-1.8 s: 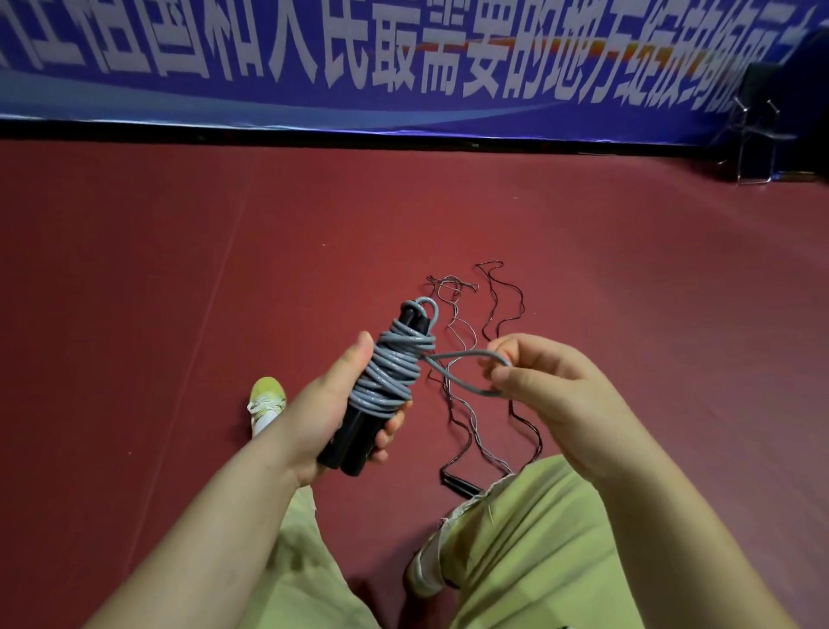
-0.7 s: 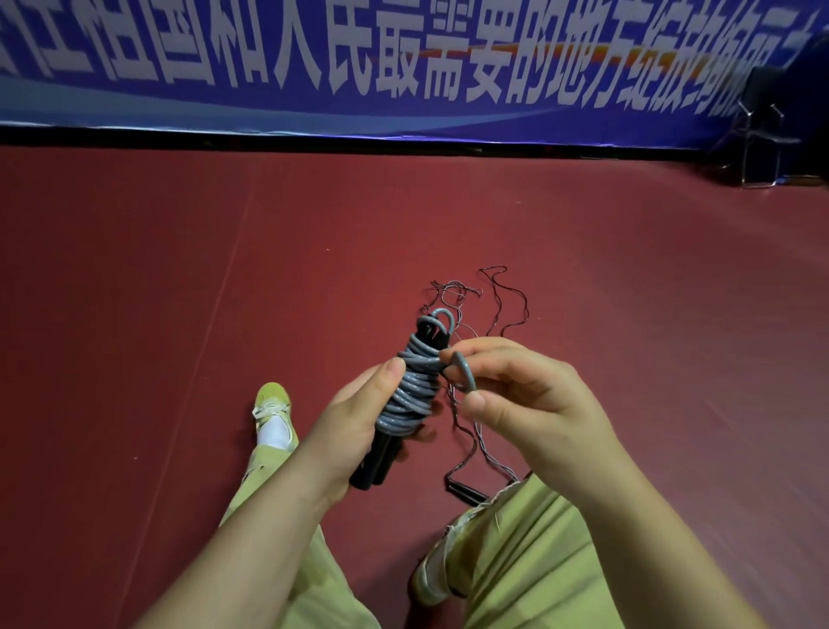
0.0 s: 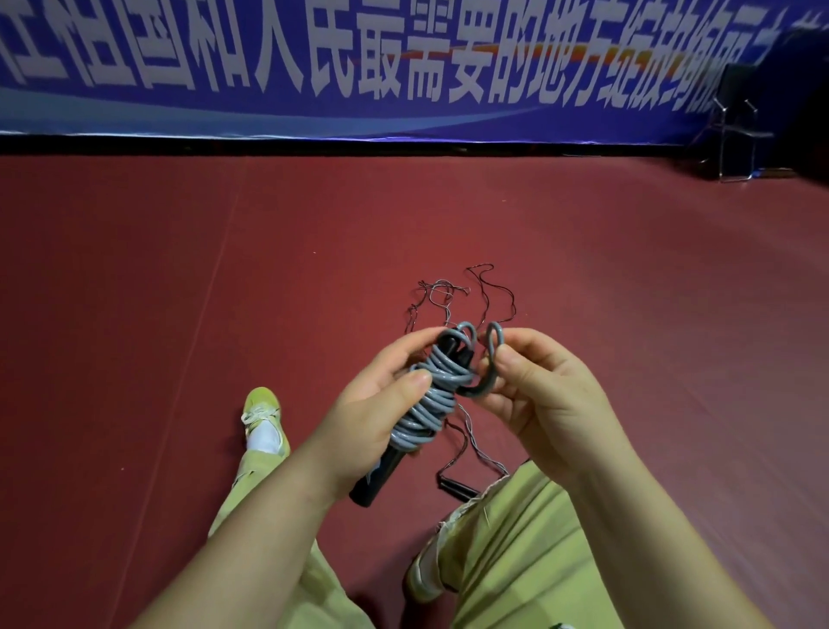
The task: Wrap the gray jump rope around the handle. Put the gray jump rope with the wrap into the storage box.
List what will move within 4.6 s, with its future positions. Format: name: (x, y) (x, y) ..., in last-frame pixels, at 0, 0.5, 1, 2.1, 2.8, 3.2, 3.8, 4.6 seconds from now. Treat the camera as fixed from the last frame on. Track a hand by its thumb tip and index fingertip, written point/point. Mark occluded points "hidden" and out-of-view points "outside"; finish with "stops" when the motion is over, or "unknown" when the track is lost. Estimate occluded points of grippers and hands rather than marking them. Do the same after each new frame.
gray jump rope with black handles: (425, 403) (413, 402) (420, 422) (436, 434) (525, 382) (648, 390) (678, 542) (625, 475)
left hand: (429, 378)/(452, 335) (423, 400)/(436, 347) (425, 417)/(451, 357) (444, 406)/(470, 374) (520, 367)/(537, 361) (630, 391)/(643, 392) (658, 502)/(632, 519) (547, 378)/(538, 378)
right hand: (484, 359)/(472, 346) (448, 387)/(457, 379) (448, 399)/(481, 400) (494, 400)/(479, 398) (570, 347)/(569, 366) (672, 412)/(648, 411) (661, 539)/(654, 560) (554, 411)/(552, 410)

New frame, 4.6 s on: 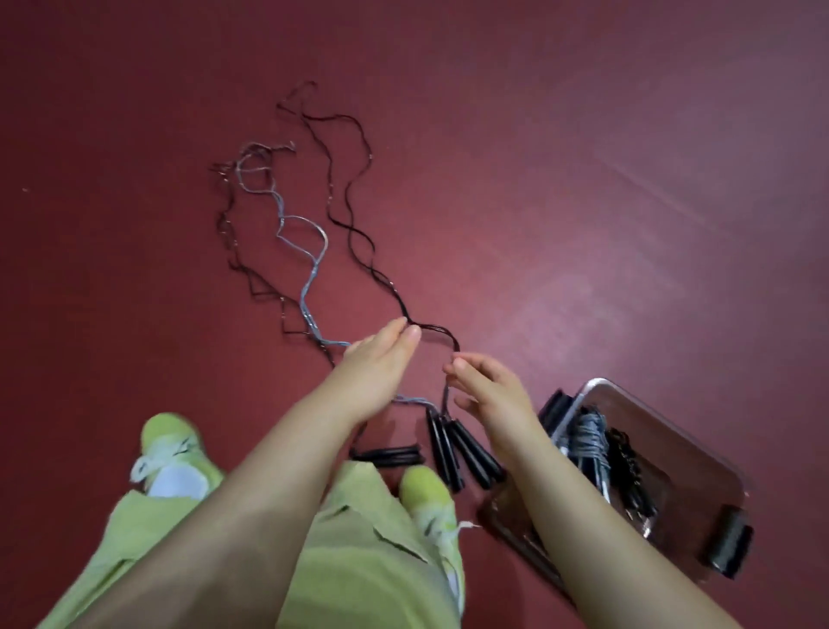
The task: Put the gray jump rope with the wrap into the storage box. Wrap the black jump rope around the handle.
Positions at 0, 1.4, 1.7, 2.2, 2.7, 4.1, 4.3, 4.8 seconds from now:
black jump rope with flared handles: (291, 309) (225, 421) (143, 483) (22, 485) outside (9, 498) (18, 549) outside
left hand: (418, 328)/(410, 315) (176, 416)/(209, 421) (74, 525)/(115, 493) outside outside outside outside/(5, 580) outside
right hand: (452, 366)/(450, 364) (173, 365)/(180, 386) outside (31, 380)/(67, 413) outside outside outside outside

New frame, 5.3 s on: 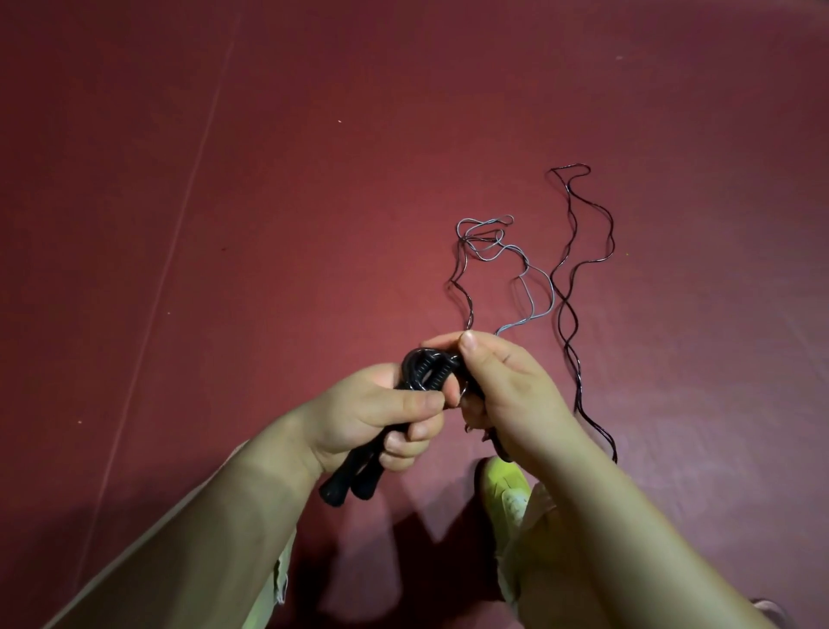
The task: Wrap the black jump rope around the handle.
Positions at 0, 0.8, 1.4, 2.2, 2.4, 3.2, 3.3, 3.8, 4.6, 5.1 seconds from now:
black jump rope with flared handles: (417, 383) (424, 366) (418, 418) (463, 403) (423, 376) (448, 352) (454, 351) (438, 380) (435, 372) (468, 364)
left hand: (449, 403)/(459, 398) (450, 360)/(444, 363) (433, 426)/(428, 426) (481, 413)/(482, 419) (449, 375)/(447, 380) (420, 349)/(445, 396) (437, 359)/(450, 393) (437, 406)/(400, 402) (417, 348)/(433, 413) (451, 367)/(418, 381)
right hand: (453, 328)/(422, 351) (465, 321)/(460, 385) (474, 409)/(460, 421) (455, 360)/(485, 378) (457, 345)/(438, 375) (483, 334)/(486, 359) (485, 333)/(487, 358) (449, 347)/(444, 391) (447, 351)/(447, 395) (456, 337)/(469, 393)

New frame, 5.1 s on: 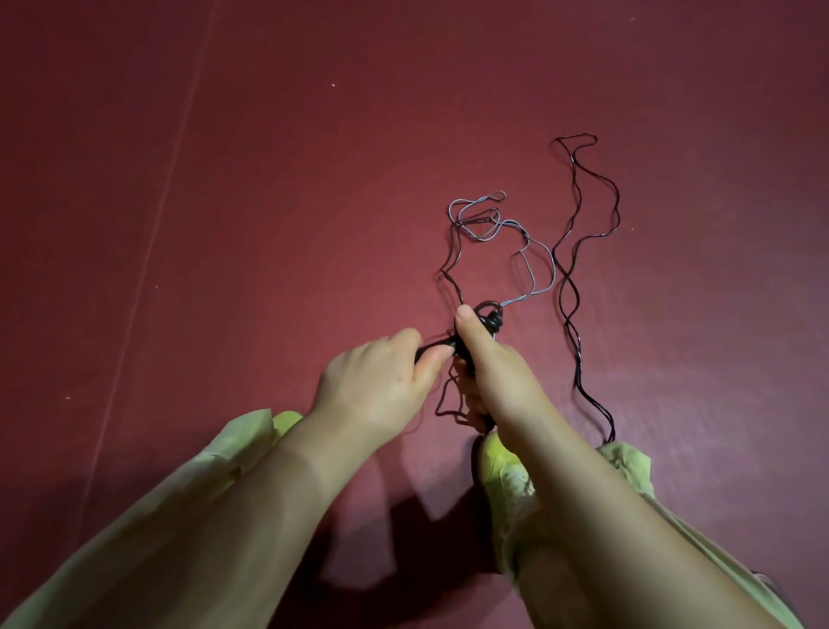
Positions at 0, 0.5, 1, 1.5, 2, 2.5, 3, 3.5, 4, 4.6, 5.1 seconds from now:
black jump rope with flared handles: (466, 337) (469, 342) (445, 342) (453, 339) (471, 336) (457, 336) (482, 336) (508, 329) (486, 342) (482, 327) (507, 327)
left hand: (448, 340)/(412, 355) (451, 338)/(488, 418) (426, 330)/(435, 390) (438, 343)/(410, 379) (473, 348)/(485, 414) (433, 328)/(442, 394) (460, 337)/(428, 357) (459, 316)/(518, 406) (459, 337)/(476, 403) (454, 333)/(444, 356) (487, 339)/(509, 390)
right hand: (454, 308)/(467, 367) (474, 309)/(458, 369) (465, 320)/(470, 381) (466, 311)/(451, 372) (489, 304)/(484, 341) (478, 316)/(499, 375) (477, 300)/(471, 364) (520, 310)/(489, 337) (497, 309)/(498, 383) (503, 288)/(466, 358) (520, 298)/(516, 340)

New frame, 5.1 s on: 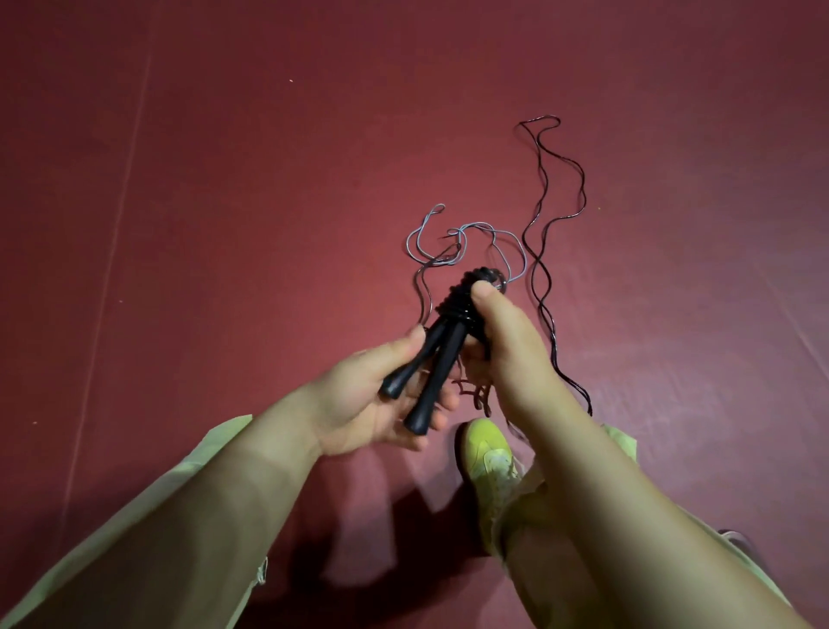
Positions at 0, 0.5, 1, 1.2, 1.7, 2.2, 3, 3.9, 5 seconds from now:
black jump rope with flared handles: (456, 315) (453, 311) (435, 306) (438, 309) (457, 303) (425, 330) (421, 317) (415, 331) (423, 330)
left hand: (436, 329)/(463, 377) (420, 324)/(451, 380) (403, 322)/(421, 359) (409, 336)/(404, 361) (412, 314)/(479, 391) (401, 329)/(415, 396) (400, 324)/(384, 349) (391, 320)/(415, 388) (400, 343)/(386, 371)
right hand: (465, 286)/(467, 327) (470, 288)/(475, 341) (457, 289)/(441, 340) (425, 293)/(427, 345) (459, 290)/(432, 309) (427, 311)/(426, 356) (416, 284)/(404, 351) (430, 305)/(433, 377) (421, 304)/(413, 356)

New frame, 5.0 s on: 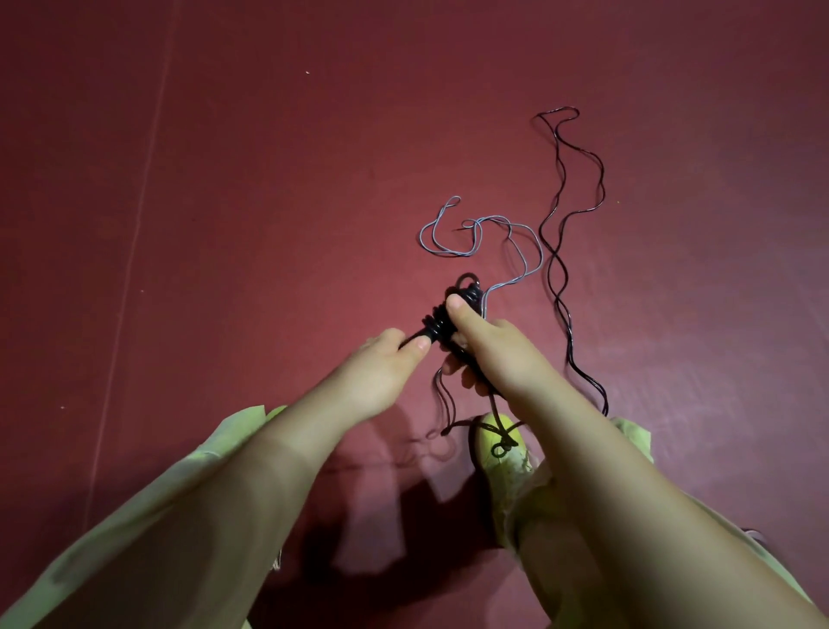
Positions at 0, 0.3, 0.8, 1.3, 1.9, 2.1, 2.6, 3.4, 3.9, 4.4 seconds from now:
black jump rope with flared handles: (446, 320) (440, 325) (457, 304) (440, 311) (447, 313) (464, 300) (448, 306) (452, 332) (467, 284) (514, 281)
left hand: (422, 334)/(408, 361) (443, 353)/(404, 356) (407, 298)/(442, 369) (418, 315)/(420, 370) (439, 343)/(397, 352) (433, 332)/(455, 390) (416, 303)/(438, 372) (431, 337)/(424, 374) (462, 306)/(425, 319) (482, 261)/(511, 342)
right hand: (445, 294)/(435, 346) (436, 298)/(432, 337) (453, 280)/(442, 332) (453, 296)/(459, 369) (457, 282)/(444, 343) (476, 272)/(475, 317) (460, 277)/(453, 353) (446, 305)/(444, 383) (480, 266)/(462, 327) (512, 254)/(504, 312)

